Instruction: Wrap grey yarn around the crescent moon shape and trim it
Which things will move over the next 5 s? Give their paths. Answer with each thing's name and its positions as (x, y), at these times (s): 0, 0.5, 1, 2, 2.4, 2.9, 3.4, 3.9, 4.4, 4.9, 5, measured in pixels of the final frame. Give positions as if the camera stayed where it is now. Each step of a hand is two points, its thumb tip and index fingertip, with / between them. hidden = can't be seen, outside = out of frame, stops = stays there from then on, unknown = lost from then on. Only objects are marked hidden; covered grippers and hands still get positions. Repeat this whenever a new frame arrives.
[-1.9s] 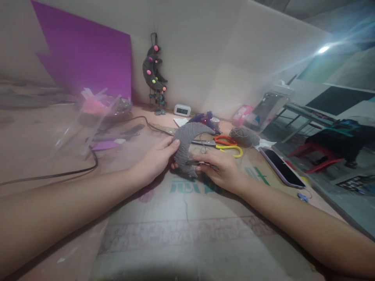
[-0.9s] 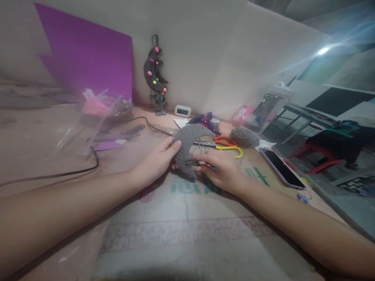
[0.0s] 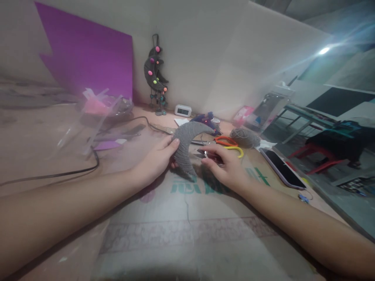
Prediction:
grey yarn-wrapped crescent moon: (184, 142) (185, 144) (186, 146) (189, 148) (188, 147) (188, 148) (188, 147) (185, 147) stops
small dark thread snips: (206, 155) (201, 160) (200, 161) (197, 167) (194, 170) (195, 170) (198, 166) (197, 170) (194, 170) stops
left hand: (183, 142)/(185, 147) (185, 143)/(185, 150) (185, 144)/(185, 150) (188, 148)/(186, 151) (188, 150)/(185, 149) stops
right hand: (202, 159)/(200, 151) (200, 165)/(197, 157) (200, 164)/(195, 159) (197, 170)/(195, 163) (195, 175)/(193, 166) (195, 172)/(193, 166) (197, 170)/(195, 164) (196, 173)/(195, 166) stops

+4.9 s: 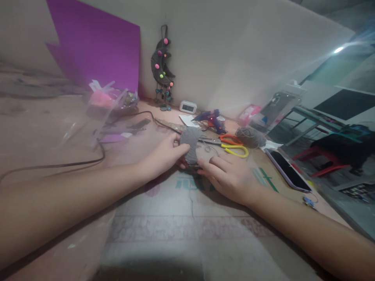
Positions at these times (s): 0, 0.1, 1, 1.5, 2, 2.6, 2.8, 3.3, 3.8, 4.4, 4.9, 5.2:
grey yarn-wrapped crescent moon: (190, 143) (190, 143) (196, 155) (192, 155) (193, 155) (196, 148) (196, 148) (214, 139) (220, 132) (225, 132) (224, 131) (221, 131)
small dark thread snips: (197, 167) (197, 167) (209, 155) (210, 153) (212, 152) (214, 155) (213, 151) (224, 136) hidden hidden hidden hidden
left hand: (193, 148)/(189, 146) (193, 148)/(190, 146) (198, 149)/(196, 154) (183, 135)/(184, 146) (188, 152)/(192, 143) (195, 149)/(192, 130) (195, 148)/(194, 131) (214, 211)/(214, 188) (202, 171)/(199, 150) (272, 254)/(256, 264) (191, 230)/(197, 231) outside
right hand: (202, 172)/(199, 165) (202, 171)/(199, 165) (204, 159)/(205, 150) (205, 156)/(205, 147) (207, 156)/(204, 149) (207, 160)/(205, 151) (206, 157)/(205, 149) (224, 134)/(217, 134) (231, 126)/(224, 126) (234, 125)/(227, 125) (233, 125)/(227, 126) (230, 126)/(225, 127)

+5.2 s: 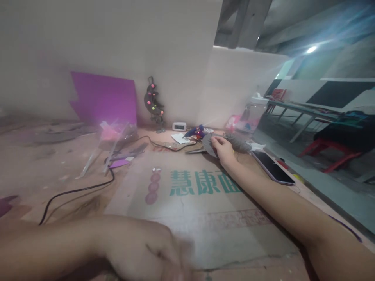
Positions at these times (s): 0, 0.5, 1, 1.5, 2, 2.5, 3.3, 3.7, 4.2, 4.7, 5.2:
grey yarn-wrapped crescent moon: (207, 143) (195, 147) (188, 154) (187, 152) (188, 154) (189, 160) (191, 162) (191, 163) (190, 159) stops
small dark thread snips: hidden (204, 147) (198, 158) (197, 163) (204, 158) (206, 158) (205, 158) (210, 151) (210, 158) (205, 158) (200, 164)
left hand: outside (190, 168)/(192, 161) (187, 169)/(190, 171) (179, 160)/(187, 150) (175, 159)/(186, 153) (178, 162)/(185, 161) (179, 163)/(186, 164) (181, 163)/(186, 164) (186, 165)/(187, 156) (178, 163)/(190, 156) (177, 163)/(190, 156)
right hand: (212, 138)/(211, 138) (201, 149)/(202, 146) (195, 164)/(196, 156) (196, 169)/(192, 158) (203, 161)/(200, 152) (203, 161)/(200, 153) (205, 159)/(199, 156) (207, 155)/(204, 147) (203, 162)/(202, 151) (207, 163)/(201, 152) (204, 169)/(199, 160)

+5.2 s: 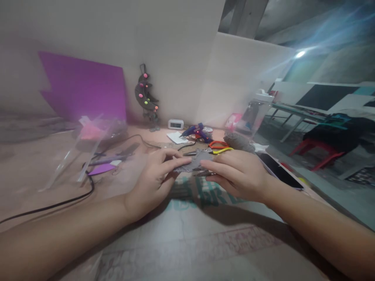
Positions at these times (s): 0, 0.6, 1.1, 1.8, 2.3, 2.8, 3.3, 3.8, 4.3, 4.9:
grey yarn-wrapped crescent moon: (194, 163) (194, 162) (195, 162) (195, 163) (194, 163) (193, 165) (200, 154) (192, 159) (193, 160) (198, 170)
small dark thread snips: (204, 171) (207, 170) (205, 171) (202, 171) (204, 171) (214, 163) (218, 158) (206, 161) (206, 158) (215, 151)
left hand: (175, 169)/(191, 161) (175, 169)/(192, 161) (176, 169)/(192, 162) (178, 168)/(192, 162) (178, 168)/(193, 163) (181, 169)/(190, 165) (180, 156)/(175, 145) (187, 168)/(186, 175) (178, 156)/(179, 165) (175, 159)/(175, 168)
right hand: (209, 177)/(203, 167) (209, 176)/(203, 164) (209, 176)/(201, 166) (207, 177)/(201, 166) (209, 175)/(199, 167) (209, 169)/(205, 157) (207, 162)/(208, 163) (197, 169)/(196, 168) (201, 162)/(201, 166) (208, 156)/(208, 163)

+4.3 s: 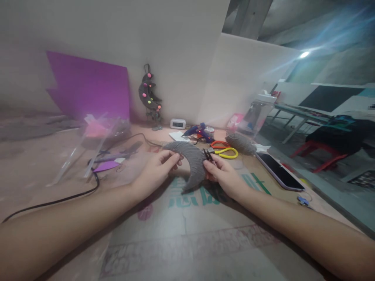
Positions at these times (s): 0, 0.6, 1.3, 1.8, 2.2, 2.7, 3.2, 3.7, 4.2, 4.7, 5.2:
grey yarn-wrapped crescent moon: (195, 158) (200, 168) (199, 163) (209, 150) (211, 150) (198, 159) (194, 161) (189, 162) (198, 162) (198, 162) (191, 165)
small dark thread snips: (209, 157) (218, 151) (217, 149) (223, 148) (225, 147) (216, 152) (220, 146) (211, 163) (213, 158) (212, 158) (206, 164)
left hand: (181, 155)/(181, 164) (178, 158)/(177, 166) (181, 154)/(175, 170) (192, 180)/(191, 165) (204, 214)/(205, 202) (188, 164)/(188, 170) unknown
right hand: (203, 161)/(203, 165) (210, 155)/(210, 162) (210, 153)/(207, 158) (215, 147)/(217, 158) (217, 145)/(219, 155) (208, 157)/(207, 163) (215, 146)/(214, 151) (203, 165)/(203, 158) (203, 162)/(209, 169) (204, 161)/(208, 168) (199, 168)/(198, 172)

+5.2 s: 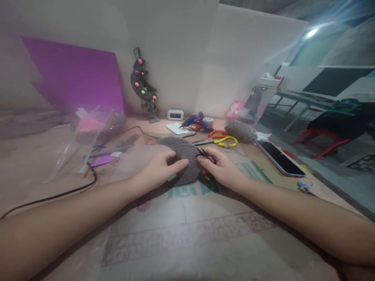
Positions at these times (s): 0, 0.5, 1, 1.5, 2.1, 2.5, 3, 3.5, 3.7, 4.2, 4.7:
small dark thread snips: (204, 154) (202, 155) (203, 155) (200, 156) (201, 156) (204, 155) (202, 159) (197, 160) stops
left hand: (189, 161)/(185, 170) (190, 160)/(194, 161) (188, 158)/(194, 156) (187, 158)/(192, 153) (187, 159)/(193, 153) (187, 160)/(193, 154) (187, 166)/(190, 169) (189, 170)/(185, 176) (190, 172)/(183, 178) stops
right hand: (197, 158)/(197, 162) (197, 159)/(199, 164) (202, 158)/(195, 148) (201, 158)/(195, 152) (201, 158)/(195, 152) (201, 159)/(195, 152) (199, 162)/(195, 153) (197, 163)/(194, 157) stops

